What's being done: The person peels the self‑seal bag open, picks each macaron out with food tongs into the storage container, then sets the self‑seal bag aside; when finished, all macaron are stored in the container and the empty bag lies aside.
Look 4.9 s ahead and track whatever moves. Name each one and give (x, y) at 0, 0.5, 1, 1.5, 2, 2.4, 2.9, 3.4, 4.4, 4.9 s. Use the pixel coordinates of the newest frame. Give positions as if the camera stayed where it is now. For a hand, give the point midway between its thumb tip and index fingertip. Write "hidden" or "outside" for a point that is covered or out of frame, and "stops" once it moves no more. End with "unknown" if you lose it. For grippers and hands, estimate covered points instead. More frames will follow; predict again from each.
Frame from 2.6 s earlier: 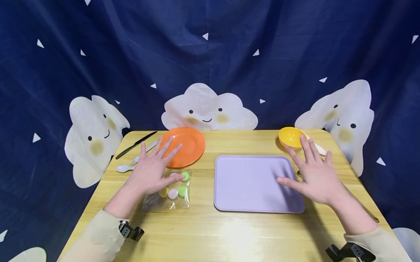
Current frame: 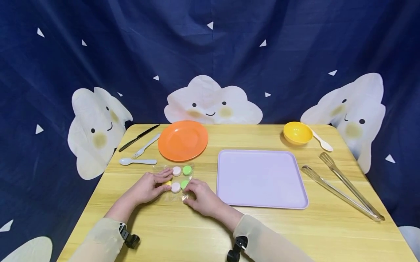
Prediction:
right hand: (181, 199) (183, 200) (185, 194) (189, 190) (185, 191) (192, 187) (185, 185) (192, 182) (189, 177) (194, 174)

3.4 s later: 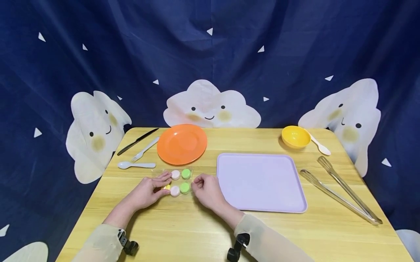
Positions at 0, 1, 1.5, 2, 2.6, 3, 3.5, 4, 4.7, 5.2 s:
right hand: (191, 186) (188, 181) (193, 178) (189, 176) (199, 175) (192, 183) (193, 186) stops

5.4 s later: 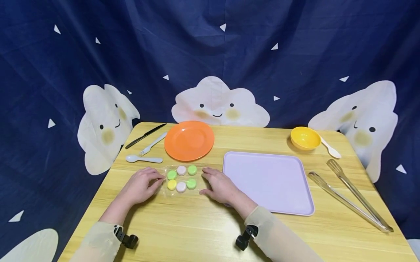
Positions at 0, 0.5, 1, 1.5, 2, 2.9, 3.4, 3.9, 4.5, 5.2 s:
metal food tongs: (350, 196) (350, 196) (350, 196) (350, 196) (350, 196) (349, 194) (349, 187) (329, 167) (285, 169) (247, 175)
right hand: (200, 184) (200, 183) (215, 175) (276, 164) (338, 178) (350, 200) (350, 193) (333, 176) (288, 174) (253, 179)

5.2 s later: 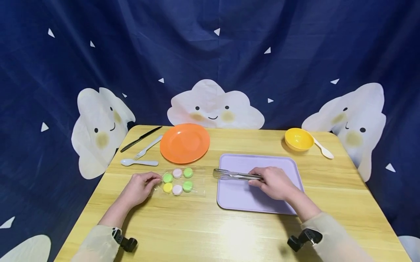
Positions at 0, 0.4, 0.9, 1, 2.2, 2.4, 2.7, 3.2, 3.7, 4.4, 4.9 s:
metal food tongs: (242, 176) (227, 177) (217, 179) (215, 179) (216, 180) (225, 178) (241, 172) (262, 167) (266, 168) (254, 169) (235, 177)
green macaron: (187, 186) (187, 186) (187, 186) (187, 186) (193, 182) (201, 178) (217, 170) (239, 162) (243, 163) stops
right hand: (248, 180) (233, 181) (223, 183) (222, 183) (223, 183) (231, 181) (249, 175) (270, 172) (272, 172) (260, 175) (240, 181)

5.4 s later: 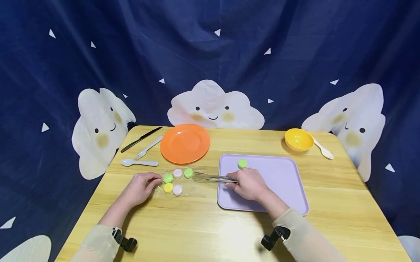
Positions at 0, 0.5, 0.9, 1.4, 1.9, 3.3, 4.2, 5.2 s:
metal food tongs: (220, 179) (213, 178) (210, 178) (210, 178) (226, 178) (278, 174) (244, 176) (208, 180)
green macaron: (188, 172) (188, 172) (188, 171) (189, 171) (203, 173) (256, 164) stops
right hand: (224, 184) (220, 184) (216, 186) (216, 185) (231, 186) (285, 182) (249, 183) (212, 183)

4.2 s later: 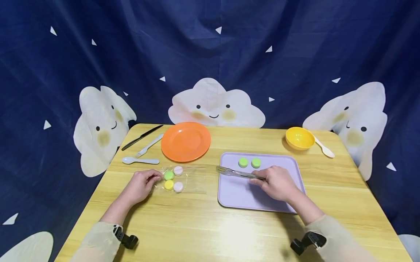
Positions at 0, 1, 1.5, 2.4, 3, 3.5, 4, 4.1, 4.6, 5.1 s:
metal food tongs: (244, 175) (209, 178) (201, 184) (221, 177) (261, 169) (292, 170) (296, 172) (296, 172) (285, 168) (259, 170)
pale pink macaron: (178, 186) (178, 186) (179, 187) (197, 178) (236, 165) (267, 162) (272, 164) stops
right hand: (250, 181) (213, 182) (208, 188) (227, 182) (265, 174) (298, 174) (302, 178) (302, 178) (290, 174) (265, 174)

